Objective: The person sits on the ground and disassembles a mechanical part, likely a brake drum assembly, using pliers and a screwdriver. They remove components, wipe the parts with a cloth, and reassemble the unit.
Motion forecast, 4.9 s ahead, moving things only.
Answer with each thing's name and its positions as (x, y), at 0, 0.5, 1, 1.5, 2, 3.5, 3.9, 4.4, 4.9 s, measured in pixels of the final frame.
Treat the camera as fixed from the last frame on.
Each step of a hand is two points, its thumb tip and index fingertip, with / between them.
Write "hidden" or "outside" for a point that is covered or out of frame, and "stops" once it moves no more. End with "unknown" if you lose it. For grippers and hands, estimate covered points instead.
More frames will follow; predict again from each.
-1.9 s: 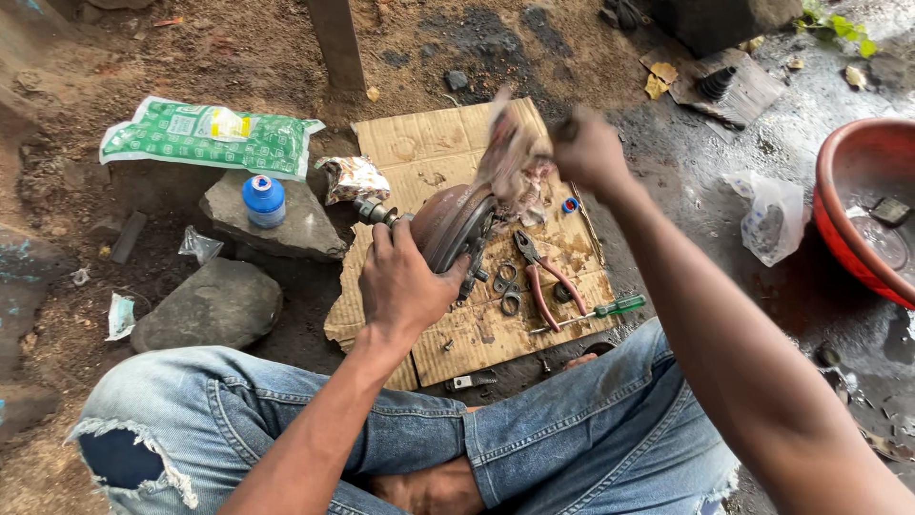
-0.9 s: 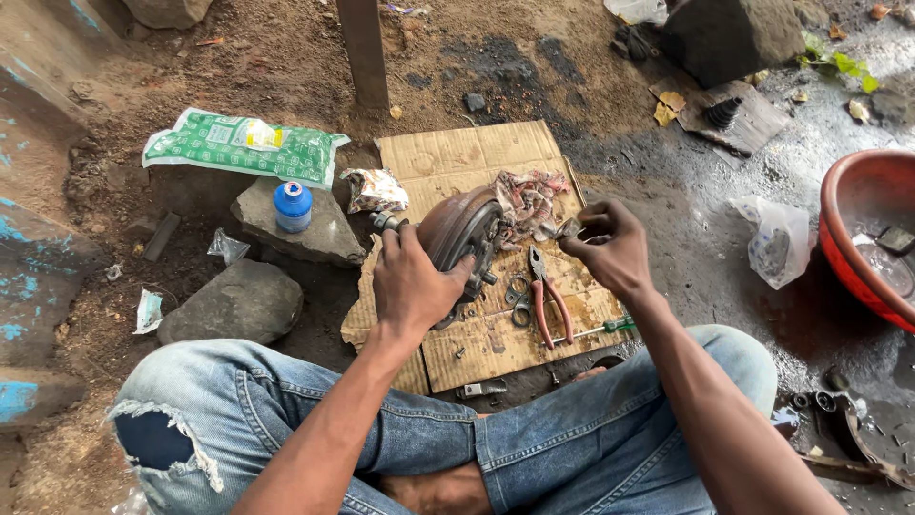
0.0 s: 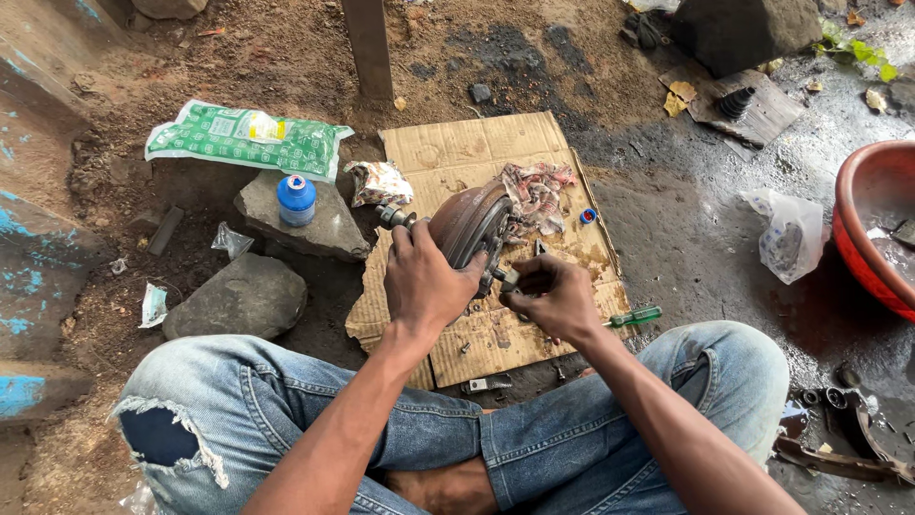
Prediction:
right hand: (510, 297)/(514, 266) (520, 262)/(505, 291) (525, 254)/(509, 276) (517, 270)/(518, 267) (522, 256)/(507, 284) (524, 255)/(503, 301) (519, 255)/(512, 278) (521, 256)/(518, 253) (541, 249)/(530, 255)

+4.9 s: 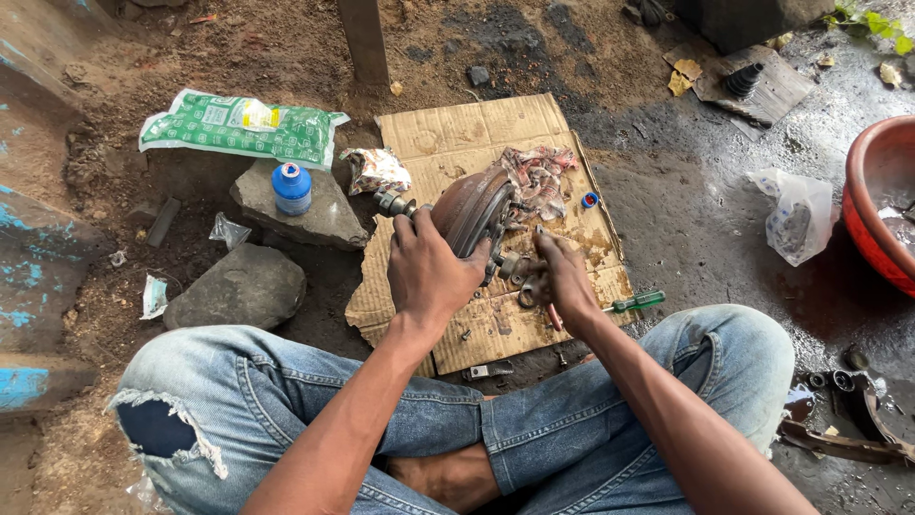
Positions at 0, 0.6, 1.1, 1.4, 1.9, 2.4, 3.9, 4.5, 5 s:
right hand: (543, 236)/(531, 242) (514, 263)/(524, 237) (516, 256)/(514, 271) (539, 242)/(515, 288) (506, 259)/(519, 273) (522, 245)/(503, 297) (518, 243)/(509, 285) (516, 250)/(512, 272) (526, 243)/(501, 293)

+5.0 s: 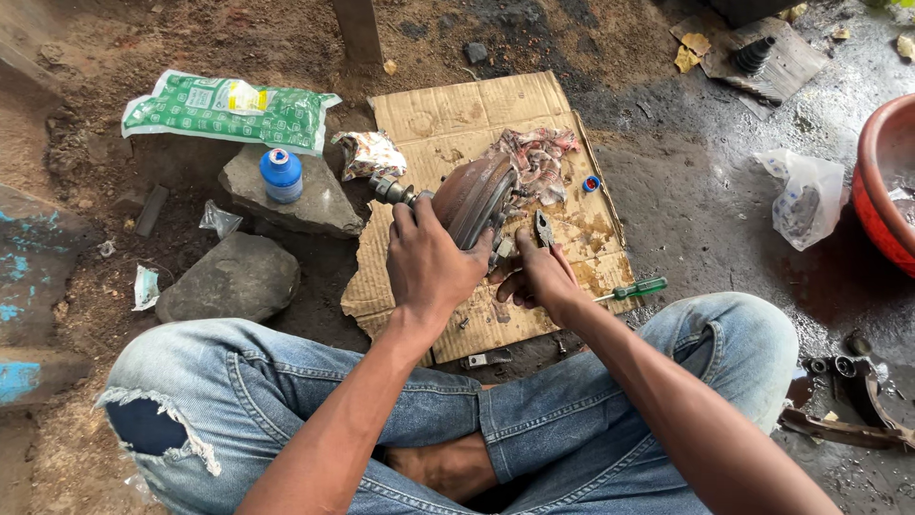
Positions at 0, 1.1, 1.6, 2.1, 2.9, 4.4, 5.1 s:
right hand: (525, 232)/(500, 283) (513, 235)/(507, 280) (513, 237)/(503, 272) (507, 234)/(500, 273) (512, 234)/(499, 265) (511, 238)/(496, 271) (512, 247)/(514, 248)

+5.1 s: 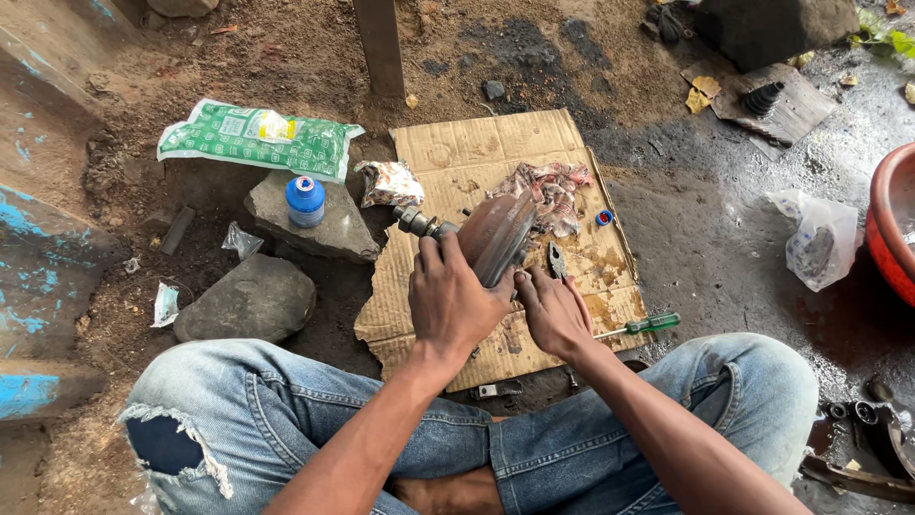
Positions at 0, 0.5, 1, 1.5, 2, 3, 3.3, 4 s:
left hand: (509, 273)/(452, 234) (510, 272)/(497, 227) (510, 272)/(498, 228) (515, 276)/(504, 231) stops
right hand: (526, 278)/(528, 278) (527, 267)/(519, 301) (531, 264)/(527, 307) (536, 265)/(525, 300) (531, 264)/(527, 300) (536, 266)/(523, 305) (530, 266)/(516, 300) (534, 264)/(520, 291)

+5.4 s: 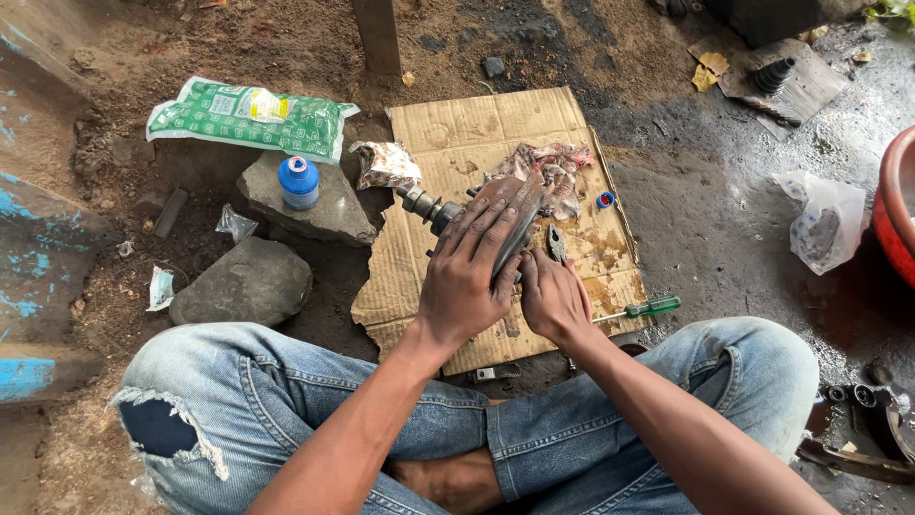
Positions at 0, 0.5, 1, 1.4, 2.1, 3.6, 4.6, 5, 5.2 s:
left hand: (515, 258)/(508, 213) (511, 258)/(506, 212) (509, 256)/(502, 213) (505, 250)/(498, 203) (496, 250)/(487, 204) (505, 256)/(497, 208) stops
right hand: (530, 252)/(528, 254) (526, 250)/(530, 244) (535, 249)/(526, 289) (525, 251)/(516, 268) (518, 261)/(522, 266) (528, 248)/(523, 288) (524, 255)/(528, 259) (526, 242)/(525, 281) (534, 245)/(518, 293)

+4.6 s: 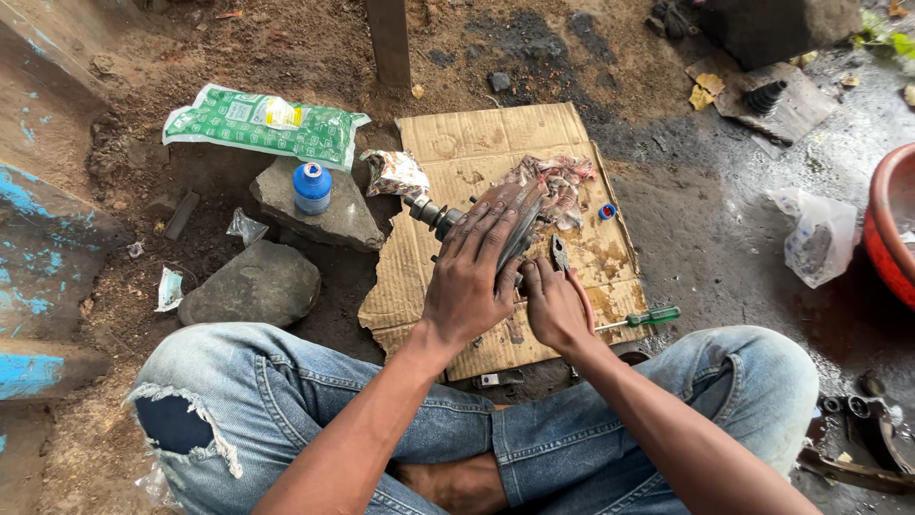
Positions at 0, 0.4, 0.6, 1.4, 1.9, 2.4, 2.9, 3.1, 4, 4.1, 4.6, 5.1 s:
right hand: (532, 261)/(534, 264) (532, 248)/(531, 287) (540, 251)/(524, 298) (538, 252)/(530, 283) (538, 254)/(531, 286) (528, 249)/(526, 286) (533, 254)/(533, 260) (534, 258)/(538, 273) (530, 242)/(526, 276) (532, 252)/(519, 275) (528, 249)/(528, 282) (530, 252)/(529, 250)

